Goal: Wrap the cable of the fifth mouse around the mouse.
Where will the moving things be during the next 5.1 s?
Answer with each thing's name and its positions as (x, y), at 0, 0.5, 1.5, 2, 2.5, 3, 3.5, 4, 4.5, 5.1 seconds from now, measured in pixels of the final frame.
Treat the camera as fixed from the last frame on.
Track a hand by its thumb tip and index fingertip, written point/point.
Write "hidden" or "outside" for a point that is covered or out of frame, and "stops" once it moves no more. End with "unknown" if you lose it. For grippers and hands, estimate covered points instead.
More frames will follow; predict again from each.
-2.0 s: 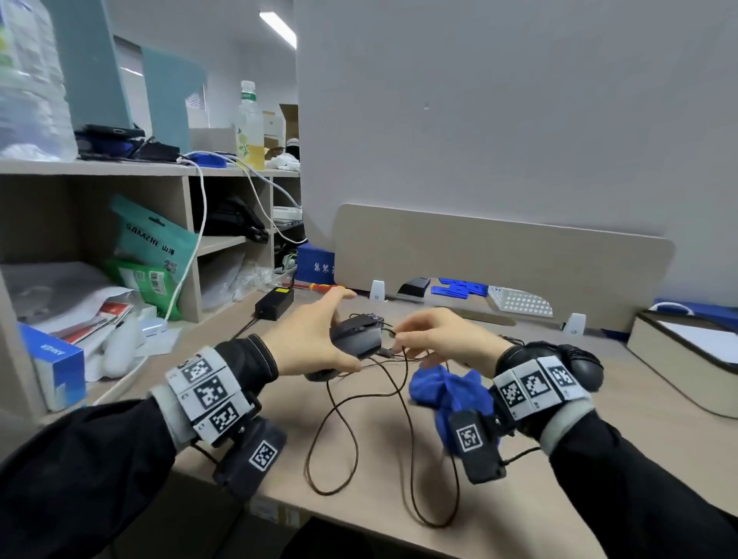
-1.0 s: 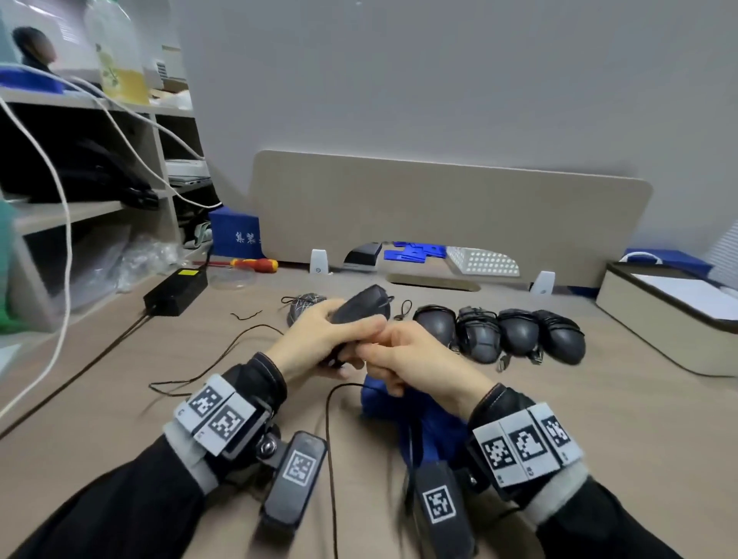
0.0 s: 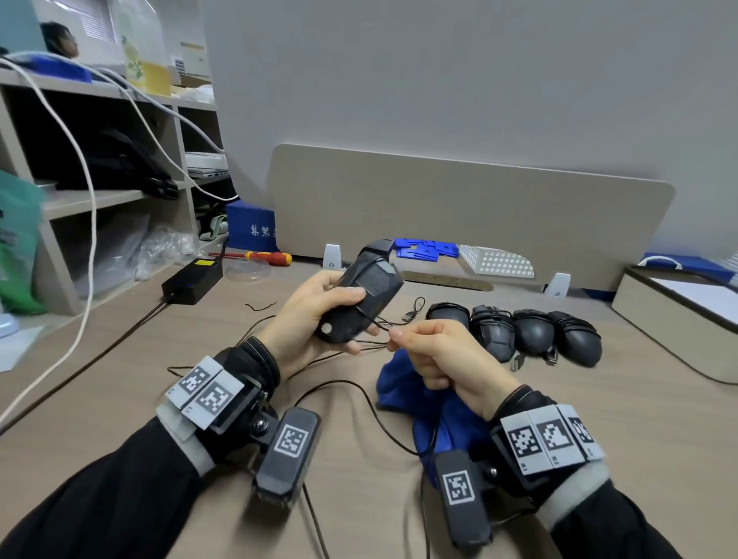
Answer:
black wired mouse: (361, 300) (389, 324) (423, 380) (416, 326) (404, 373) (365, 329) (364, 302) (387, 392) (364, 334) (362, 310)
left hand: (369, 293)/(361, 287) (385, 315)/(386, 308) (420, 382)/(415, 359) (404, 318)/(409, 310) (409, 377)/(388, 362) (369, 312)/(356, 319) (357, 285)/(355, 296) (394, 377)/(389, 366) (369, 317)/(354, 320) (358, 299)/(358, 304)
right hand: (391, 331)/(390, 351) (405, 349)/(407, 355) (419, 314)/(426, 334) (425, 339)/(440, 341) (418, 308)/(434, 328) (395, 321)/(384, 337) (382, 350)/(369, 372) (398, 345)/(418, 358) (395, 333)/(379, 349) (383, 355)/(366, 377)

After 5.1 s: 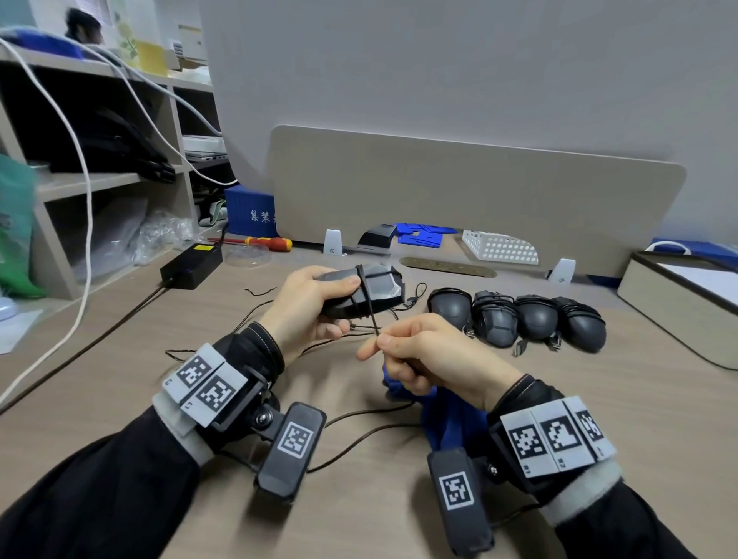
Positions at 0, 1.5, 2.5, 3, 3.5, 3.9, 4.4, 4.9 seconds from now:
black wired mouse: (361, 293) (352, 280) (364, 316) (352, 271) (387, 339) (377, 327) (358, 290) (392, 341)
left hand: (357, 282)/(357, 288) (343, 268)/(354, 273) (363, 302)/(352, 302) (341, 260)/(353, 267) (386, 324)/(389, 317) (383, 317)/(367, 314) (352, 275)/(354, 282) (391, 326)/(397, 318)
right hand: (382, 338)/(365, 360) (378, 341)/(363, 364) (401, 305)/(388, 323) (377, 333)/(362, 357) (407, 325)/(416, 338) (410, 301)/(407, 318) (383, 320)/(371, 342) (406, 322)/(416, 336)

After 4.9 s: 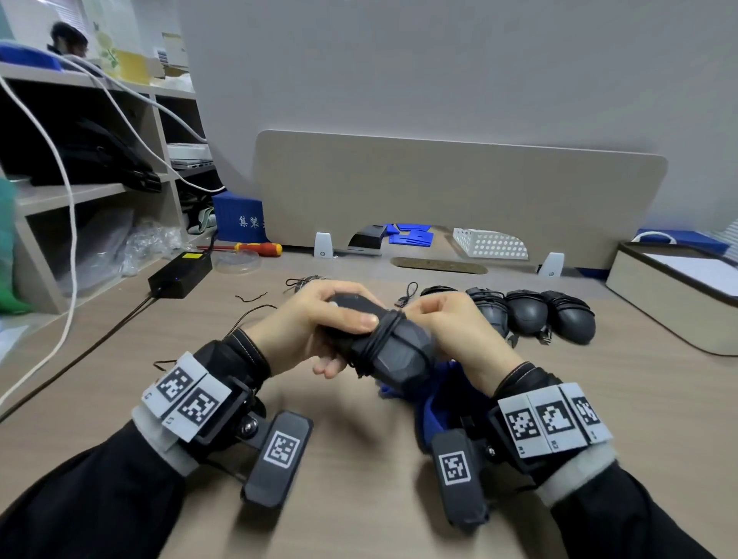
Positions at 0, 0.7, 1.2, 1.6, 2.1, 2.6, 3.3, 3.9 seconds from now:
black wired mouse: (381, 342) (354, 317) (354, 313) (364, 317) (356, 300) (362, 305) (367, 325) (350, 309)
left hand: (379, 328)/(385, 319) (358, 305)/(347, 304) (361, 298)/(366, 303) (362, 308)/(370, 299) (345, 295)/(355, 271) (361, 303)/(358, 285) (378, 329)/(388, 307) (346, 299)/(349, 287)
right hand: (395, 322)/(406, 336) (388, 300)/(375, 315) (380, 316)/(369, 333) (386, 315)/(384, 334) (412, 289)/(411, 286) (410, 280)/(399, 299) (395, 302)/(409, 313) (412, 277)/(397, 267)

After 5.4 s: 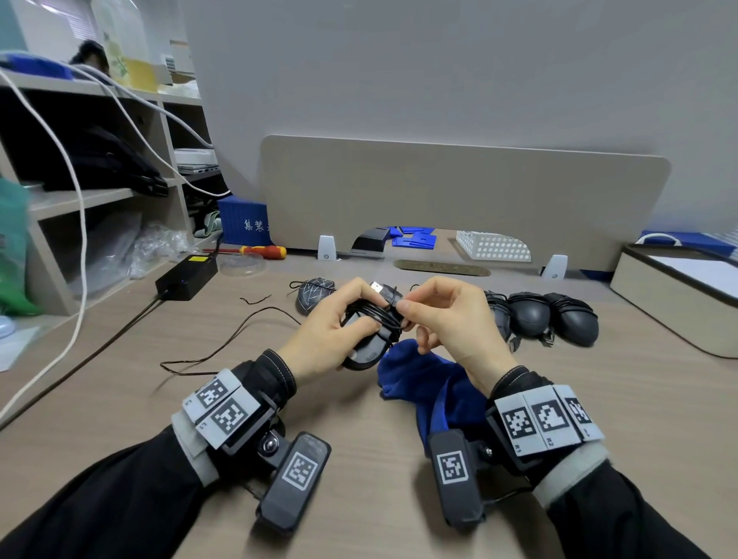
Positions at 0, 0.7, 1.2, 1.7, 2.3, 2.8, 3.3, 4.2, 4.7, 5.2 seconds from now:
black wired mouse: (372, 331) (378, 342) (384, 345) (354, 322) (349, 313) (337, 306) (319, 267) (370, 249) (385, 274) (399, 297)
left hand: (374, 319)/(382, 307) (379, 335)/(389, 320) (381, 337)/(384, 324) (344, 309)/(348, 301) (343, 299)/(340, 294) (335, 293)/(333, 284) (325, 254)/(323, 249) (362, 264)/(358, 239) (370, 303)/(386, 282) (406, 326)/(393, 292)
right hand: (402, 304)/(407, 311) (387, 303)/(389, 298) (429, 267)/(439, 268) (381, 310)/(374, 319) (424, 302)/(423, 309) (386, 351)/(383, 345) (354, 298)/(369, 299) (420, 271)/(413, 278) (444, 282)/(443, 287) (448, 296)/(439, 289)

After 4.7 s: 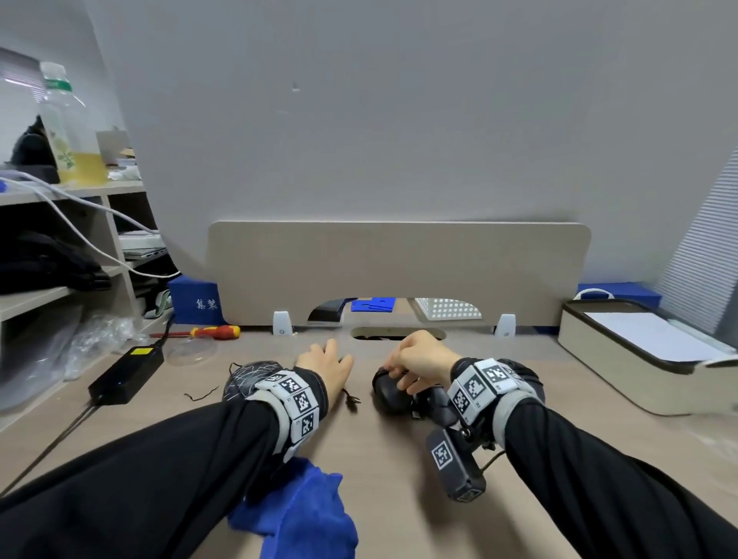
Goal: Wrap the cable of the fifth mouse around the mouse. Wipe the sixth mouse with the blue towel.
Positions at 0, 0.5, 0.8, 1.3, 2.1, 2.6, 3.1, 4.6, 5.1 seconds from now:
black wired mouse: (329, 365) (345, 385) (362, 383) (350, 378) stops
black mouse with white crackle pattern: (251, 378) (251, 378) (251, 378) (253, 378) (255, 377) (267, 250) (297, 335) (307, 451) (306, 457)
blue towel: (300, 513) (300, 513) (300, 513) (300, 513) (315, 498) (344, 466) (367, 468) (365, 488) (369, 505)
left hand: (320, 390)/(336, 364) (357, 412)/(345, 373) (375, 407)/(360, 370) (263, 408)/(254, 415) (273, 376)/(245, 356) (280, 237)/(270, 247) (314, 370)/(277, 316) (281, 390)/(335, 413) (286, 398)/(332, 424)
right hand: (390, 365)/(389, 370) (396, 378)/(389, 367) (399, 379)/(395, 366) (289, 504)/(322, 472) (327, 443)/(338, 434) (342, 398)/(351, 391) (366, 372)/(363, 358) (350, 411)/(350, 388) (342, 440)/(322, 432)

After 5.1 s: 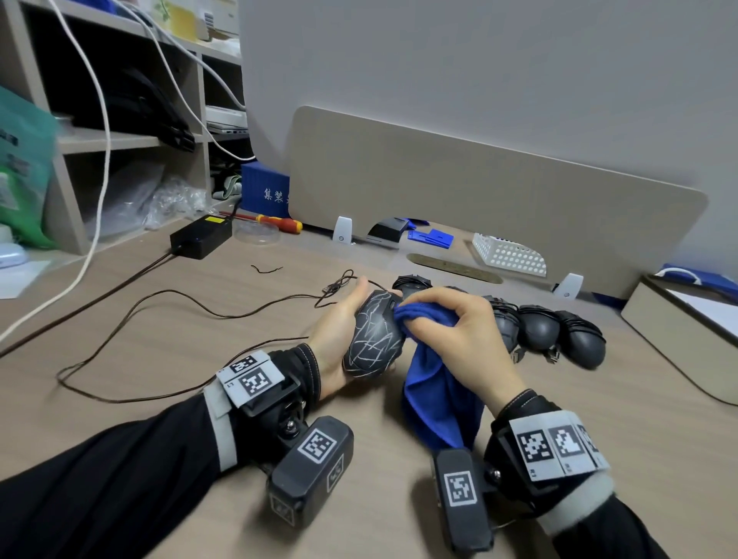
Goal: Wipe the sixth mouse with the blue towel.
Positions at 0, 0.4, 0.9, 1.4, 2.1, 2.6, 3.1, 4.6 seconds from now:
black mouse with white crackle pattern: (375, 334) (382, 341) (377, 339) (385, 364) (386, 374) (381, 363) (375, 350) (370, 335)
blue towel: (439, 380) (443, 379) (441, 382) (449, 383) (450, 385) (439, 392) stops
left hand: (367, 276)/(406, 311) (374, 280)/(413, 316) (368, 278)/(406, 312) (389, 292)/(421, 337) (386, 292)/(427, 326) (384, 301)/(411, 321) (370, 296)/(400, 322) (353, 293)/(387, 312)
right hand: (416, 326)/(401, 310) (422, 321)/(410, 309) (413, 323)/(403, 313) (414, 327)/(404, 317) (407, 333)/(393, 324) (394, 337)/(379, 322) (394, 349)/(378, 338) (399, 335)/(388, 325)

